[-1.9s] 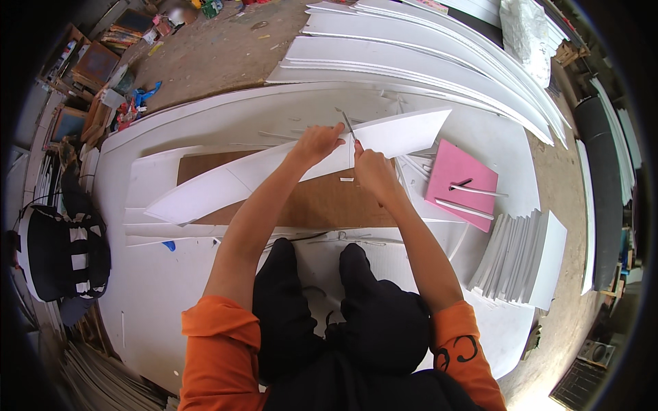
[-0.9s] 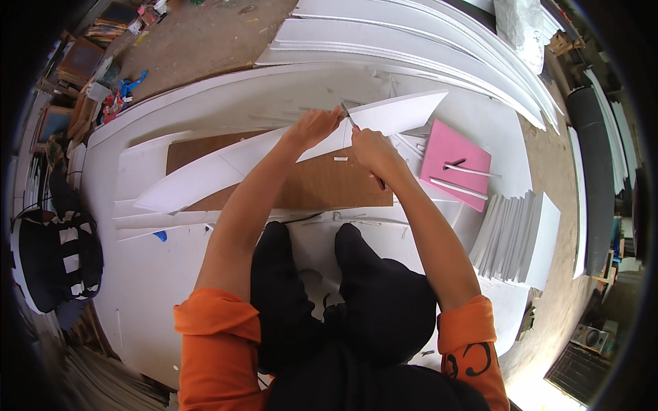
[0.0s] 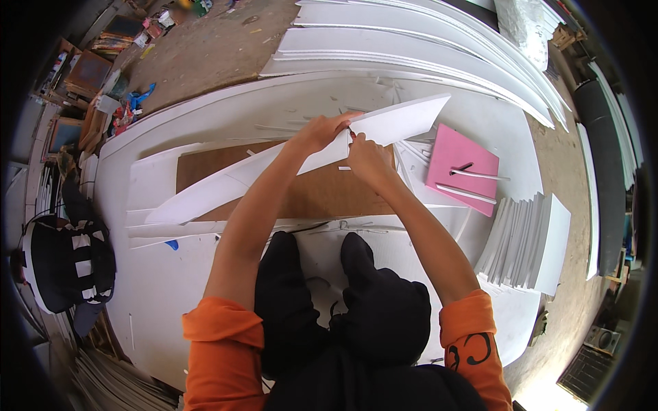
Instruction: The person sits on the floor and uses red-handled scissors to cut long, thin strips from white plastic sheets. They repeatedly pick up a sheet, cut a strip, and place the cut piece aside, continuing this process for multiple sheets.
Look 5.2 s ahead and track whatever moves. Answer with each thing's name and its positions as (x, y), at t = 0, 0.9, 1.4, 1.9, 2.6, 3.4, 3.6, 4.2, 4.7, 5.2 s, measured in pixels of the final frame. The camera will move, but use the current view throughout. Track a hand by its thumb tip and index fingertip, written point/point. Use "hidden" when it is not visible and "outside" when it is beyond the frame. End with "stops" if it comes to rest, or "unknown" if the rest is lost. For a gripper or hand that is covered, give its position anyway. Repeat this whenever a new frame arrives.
red utility knife: (359, 147) (359, 152) (360, 152) (363, 157) (361, 159) (363, 166) (362, 164) (366, 168) (362, 167) (359, 164)
left hand: (347, 124)/(357, 117) (346, 127)/(358, 117) (356, 127)/(357, 119) (356, 125)/(357, 117) (355, 132)/(358, 121) (355, 143)/(359, 128) (355, 139)/(355, 124) (353, 138)/(341, 129) stops
right hand: (352, 148)/(360, 148) (353, 155)/(361, 156) (351, 149)/(362, 150) (361, 158)/(367, 159) (358, 156)/(360, 157) (357, 163)/(361, 161) (356, 158)/(359, 156) (362, 168)/(367, 165) (352, 168)/(362, 160) (351, 164)/(359, 159)

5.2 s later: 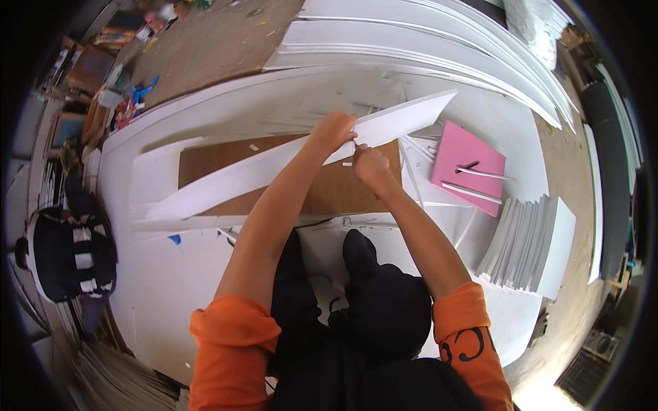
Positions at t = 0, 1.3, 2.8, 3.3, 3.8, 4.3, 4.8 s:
red utility knife: (364, 160) (369, 169) (364, 173) (361, 177) (374, 189) (411, 132) (398, 101)
long white foam board strip: (298, 157) (300, 157) (300, 162) (298, 163) (252, 166) (236, 167) (236, 167)
white rectangular foam board piece: hidden hidden hidden hidden (348, 95) (332, 82) (335, 118)
left hand: (357, 137)/(348, 127) (354, 135)/(346, 126) (357, 137)/(350, 127) (353, 133)/(346, 124) (320, 110)/(311, 103) (319, 43)/(304, 54) (298, 72)/(278, 85)
right hand: (355, 160)/(363, 156) (363, 164)/(367, 167) (359, 169)/(364, 169) (358, 173)/(363, 175) (374, 198)/(381, 197) (404, 138)/(404, 125) (383, 102)/(393, 106)

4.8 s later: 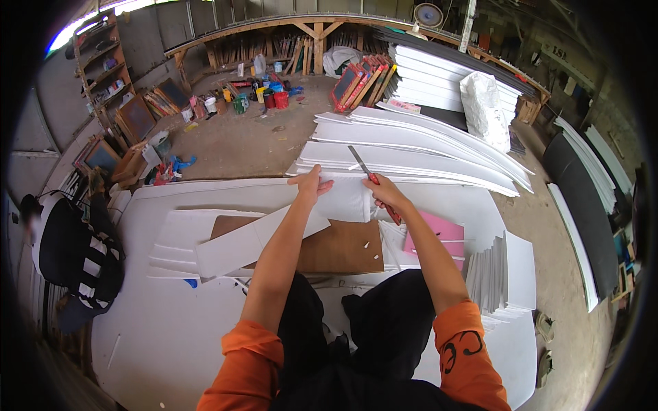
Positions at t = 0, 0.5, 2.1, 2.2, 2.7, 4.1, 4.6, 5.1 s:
red utility knife: (374, 183) (385, 193) (387, 215) (387, 216) (381, 216) (381, 218) stops
white rectangular foam board piece: (341, 195) (357, 216) (343, 216) stops
left hand: (324, 168)/(310, 176) (358, 179)/(352, 171) (359, 198)/(361, 187) (359, 198)/(361, 187) (360, 200)/(363, 188) (364, 198)/(364, 189) (372, 194)/(367, 191) (373, 194)/(367, 191)
right hand: (366, 183)/(372, 187) (376, 193)/(382, 199) (382, 204)/(386, 219) (382, 204)/(386, 219) (376, 203)/(380, 216) (375, 209)/(374, 214) (373, 207)/(375, 215) (378, 219)/(378, 222)

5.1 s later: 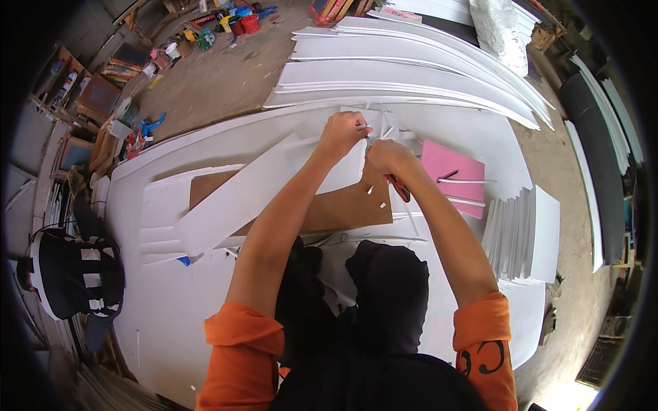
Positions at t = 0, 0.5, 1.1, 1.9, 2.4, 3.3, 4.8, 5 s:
red utility knife: (387, 170) (379, 170) (386, 176) (378, 183) (378, 185) (369, 200) (412, 132) (422, 144)
white rectangular foam board piece: (336, 164) (335, 162) (335, 163) (337, 163) (337, 163) (338, 159) (330, 150) (322, 148)
left hand: (371, 132)/(362, 127) (372, 133)/(364, 128) (369, 141)/(364, 135) (366, 144)/(361, 129) (367, 143)/(361, 133) (365, 144)/(360, 131) (291, 113)/(285, 114) (273, 110)/(271, 112)
right hand: (380, 166)/(379, 169) (371, 164)/(373, 163) (379, 182)/(379, 174) (369, 172)/(372, 171) (370, 175)/(373, 181) (358, 198)/(367, 195) (406, 114)/(407, 119) (421, 122)/(420, 131)

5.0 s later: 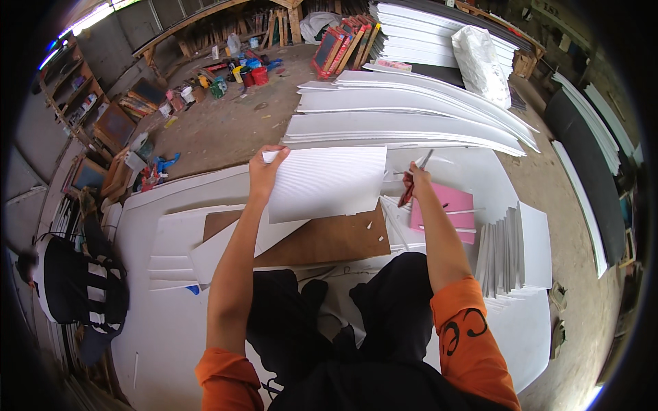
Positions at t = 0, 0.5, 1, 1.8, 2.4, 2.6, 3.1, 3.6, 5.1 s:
red utility knife: (412, 180) (396, 159) (370, 170) (369, 185) (363, 199) (364, 199) (362, 197) (364, 199) (369, 201)
white rectangular foam board piece: (327, 183) (333, 189) (344, 180) (324, 204) stops
left hand: (288, 150)/(285, 152) (288, 157)/(275, 154) (346, 184)/(342, 163) (340, 176)/(337, 169) (343, 170)/(337, 171) (344, 170)/(337, 172) (345, 177)/(341, 174) (344, 178)/(340, 169) (350, 170)/(346, 167)
right hand: (410, 161)/(410, 169) (378, 153)/(389, 159) (354, 162)/(356, 168) (361, 175)/(367, 183) (358, 192)/(364, 199) (359, 196)/(364, 199) (355, 189)/(358, 193) (357, 192)/(361, 196) (362, 202)/(365, 194)

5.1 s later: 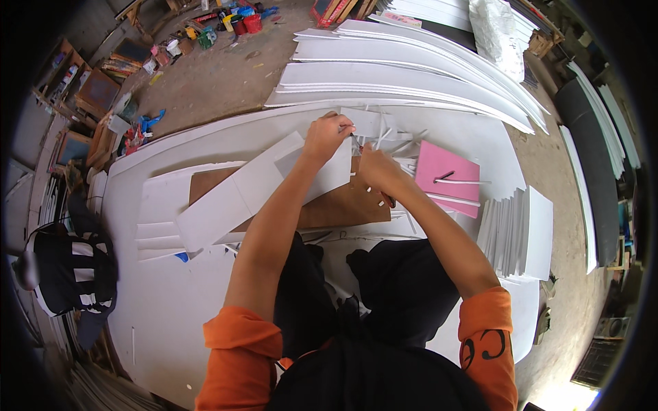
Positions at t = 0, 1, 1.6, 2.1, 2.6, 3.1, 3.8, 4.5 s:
red utility knife: (373, 166) (372, 173) (366, 174) (372, 181) (375, 179) (382, 137) (391, 145) (365, 175)
white rectangular foam board piece: (324, 164) (324, 167) (326, 168) (327, 170) (329, 181) (342, 135) (323, 165) (292, 160)
left hand: (353, 130)/(349, 126) (355, 136)/(345, 130) (356, 142)/(350, 136) (353, 140)/(348, 134) (351, 144)/(346, 130) (345, 124)/(347, 99) (302, 123)/(296, 111) (243, 135)/(240, 136)
right hand: (365, 166)/(369, 157) (366, 170)/(369, 162) (358, 159)/(361, 157) (364, 172)/(366, 166) (370, 181)/(375, 182) (376, 126)/(378, 134) (389, 145)/(393, 145) (369, 174)/(376, 171)

